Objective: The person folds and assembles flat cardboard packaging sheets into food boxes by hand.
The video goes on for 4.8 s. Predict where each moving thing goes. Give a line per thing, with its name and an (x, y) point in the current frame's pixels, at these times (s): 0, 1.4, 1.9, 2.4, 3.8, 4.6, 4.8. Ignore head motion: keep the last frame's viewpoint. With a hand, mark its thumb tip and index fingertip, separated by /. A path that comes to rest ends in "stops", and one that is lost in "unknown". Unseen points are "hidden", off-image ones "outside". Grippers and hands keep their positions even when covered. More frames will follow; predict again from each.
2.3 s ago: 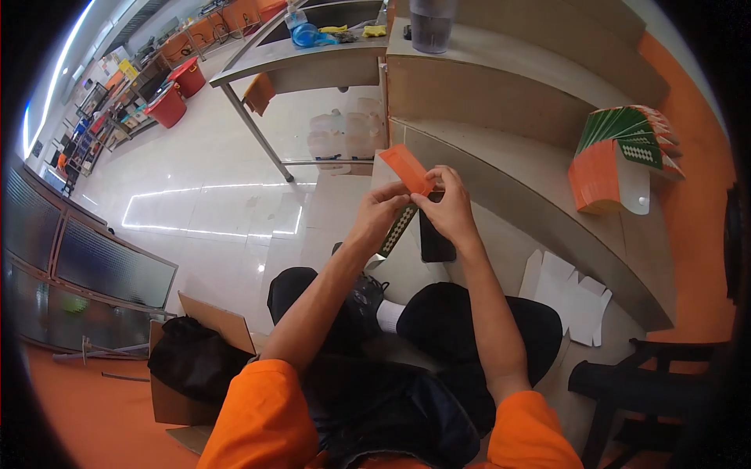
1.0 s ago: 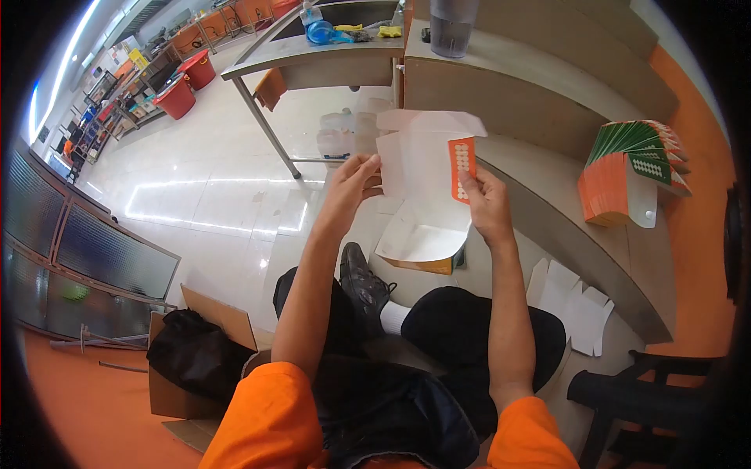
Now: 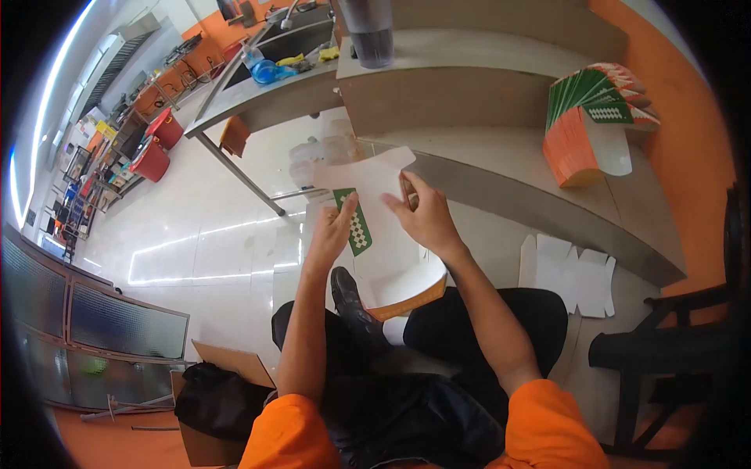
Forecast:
orange, green and white cardboard food box: (387, 234) (370, 236) (367, 241) (383, 232) (411, 229) (401, 240) (398, 241)
left hand: (354, 193)/(358, 218) (376, 211)/(375, 199) (370, 207)/(373, 197) (377, 212)/(382, 191) (380, 215)/(372, 213) (367, 209)/(369, 206) (366, 209)/(370, 206)
right hand: (394, 190)/(402, 191) (383, 200)/(383, 196) (380, 207)/(379, 202) (382, 203)/(393, 184) (390, 200)/(393, 203) (386, 202)/(379, 199) (385, 204)/(380, 202)

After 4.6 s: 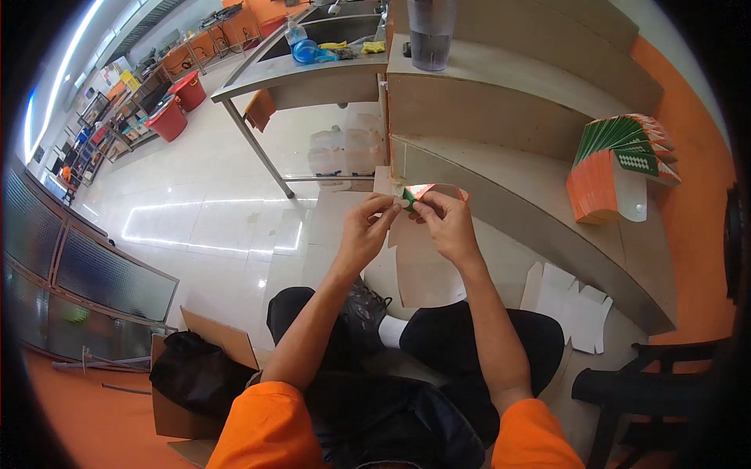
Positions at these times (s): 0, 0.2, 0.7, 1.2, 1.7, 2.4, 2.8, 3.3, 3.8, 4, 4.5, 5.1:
orange, green and white cardboard food box: (425, 244) (422, 244) (424, 245) (434, 242) (430, 241) (432, 209) (426, 215) (412, 252) (414, 277) (404, 280) (404, 278) (400, 251)
left hand: (398, 207)/(399, 204) (397, 207)/(400, 205) (398, 208)/(400, 205) (406, 217)/(408, 206) (400, 210)/(396, 192) (396, 203)/(395, 205) (400, 207)/(400, 196) (394, 198)/(397, 197) (402, 199)/(393, 219) (403, 201)/(391, 219) (407, 203)/(397, 223) (362, 179)/(375, 183)
right hand: (417, 204)/(411, 199) (416, 205)/(411, 202) (414, 208)/(409, 203) (420, 209)/(411, 201) (406, 217)/(398, 203) (412, 209)/(414, 203) (413, 210)/(411, 208) (407, 207)/(409, 207) (422, 196)/(429, 208) (421, 195)/(432, 213) (426, 191)/(433, 210) (419, 196)/(420, 210)

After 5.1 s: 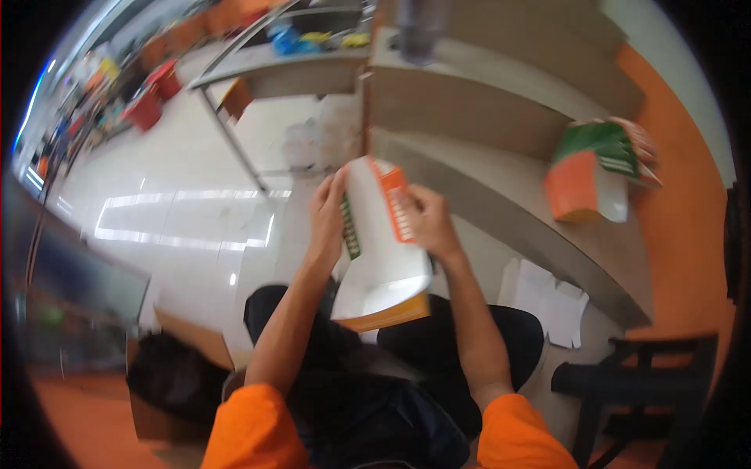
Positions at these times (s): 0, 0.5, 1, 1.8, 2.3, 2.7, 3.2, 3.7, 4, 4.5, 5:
orange, green and white cardboard food box: (380, 246) (396, 234) (617, 226) (609, 153) (608, 153) (607, 149) (608, 155) (616, 177) (612, 172) stops
left hand: (343, 172)/(355, 176) (359, 181)/(360, 178) (627, 217)/(623, 178) (626, 113)/(618, 110) (626, 116)/(615, 110) (619, 115)/(611, 109) (615, 128)/(608, 113) (518, 172)/(517, 161) (443, 201)/(443, 196) (421, 203)/(420, 200) (411, 214)/(411, 210)
right hand: (401, 190)/(401, 205) (392, 228)/(417, 187) (574, 233)/(620, 199) (597, 149)/(635, 138) (591, 155)/(628, 136) (591, 161)/(627, 138) (601, 154)/(623, 143) (626, 182)/(631, 178) (590, 174)/(595, 172) (587, 178)/(588, 173) (593, 180)/(594, 176)

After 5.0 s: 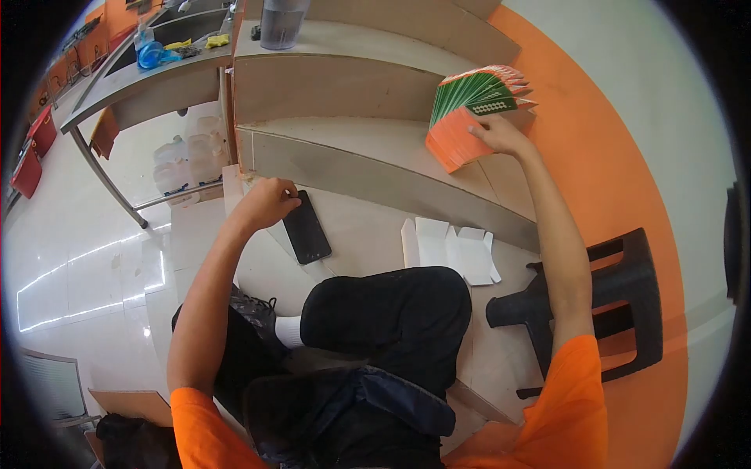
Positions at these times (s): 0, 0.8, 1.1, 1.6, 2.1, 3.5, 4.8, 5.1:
orange, green and white cardboard food box: (452, 250) (450, 245) (452, 239) (458, 244) (462, 240) (430, 237) (253, 189) (280, 189)
left hand: (294, 202)/(293, 198) (296, 208)/(293, 201) (293, 208)/(290, 201) (341, 233)/(339, 225) (339, 234)/(336, 228) (388, 237)/(385, 240) (263, 222)/(267, 220) (300, 221)/(303, 220)
right hand: (471, 126)/(472, 122) (415, 260)/(424, 259) (451, 241)/(448, 246) (457, 244)/(458, 246) (462, 236)/(464, 245) (473, 232)/(468, 231) (350, 208)/(334, 206) (321, 249)/(316, 233)

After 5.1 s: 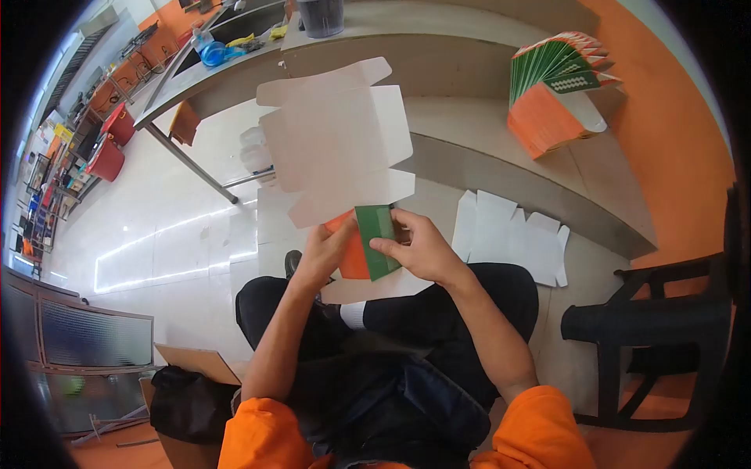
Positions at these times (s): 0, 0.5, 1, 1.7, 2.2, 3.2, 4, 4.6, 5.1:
orange, green and white cardboard food box: (340, 176) (370, 176) (354, 190) (322, 231) (321, 251) (330, 258) (353, 228) (353, 206) (320, 228)
left hand: (354, 211)/(362, 209) (371, 253)/(353, 214) (329, 224)/(321, 225) (357, 230)/(345, 208) (342, 250)/(331, 231) (360, 244)/(348, 222) (391, 266)/(381, 229) (398, 269)/(386, 250) (356, 244)/(350, 232)
right hand: (374, 241)/(373, 222) (373, 235)/(384, 222) (381, 239)/(378, 224) (387, 231)/(386, 223) (388, 232)/(390, 223) (398, 240)/(397, 235) (389, 224)/(403, 221) (389, 220)/(396, 224) (375, 238)/(378, 230)

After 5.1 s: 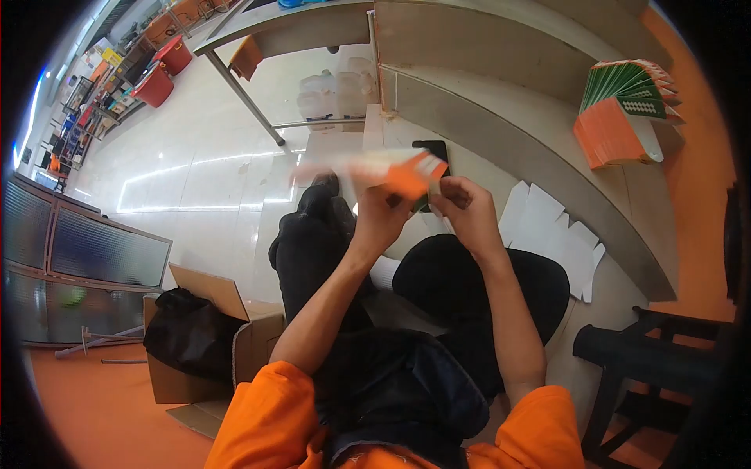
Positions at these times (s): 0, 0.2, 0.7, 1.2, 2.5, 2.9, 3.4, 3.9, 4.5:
orange, green and white cardboard food box: (381, 174) (382, 199) (369, 181) (378, 189) (375, 182) (370, 177) (392, 174) (384, 192) (386, 183)
left hand: (413, 198)/(409, 185) (416, 203)/(414, 184) (427, 202)/(428, 198) (431, 199)/(432, 198) (430, 198)/(426, 194) (424, 190)/(428, 180) (444, 226)/(449, 202) (394, 167)/(397, 152) (413, 174)/(392, 138)
right hand: (434, 195)/(438, 189) (433, 195)/(439, 190) (444, 194)/(446, 190) (449, 190)/(452, 188) (438, 194)/(440, 188) (437, 194)/(435, 187) (458, 173)/(469, 170) (427, 198)/(429, 162) (442, 185)/(445, 177)

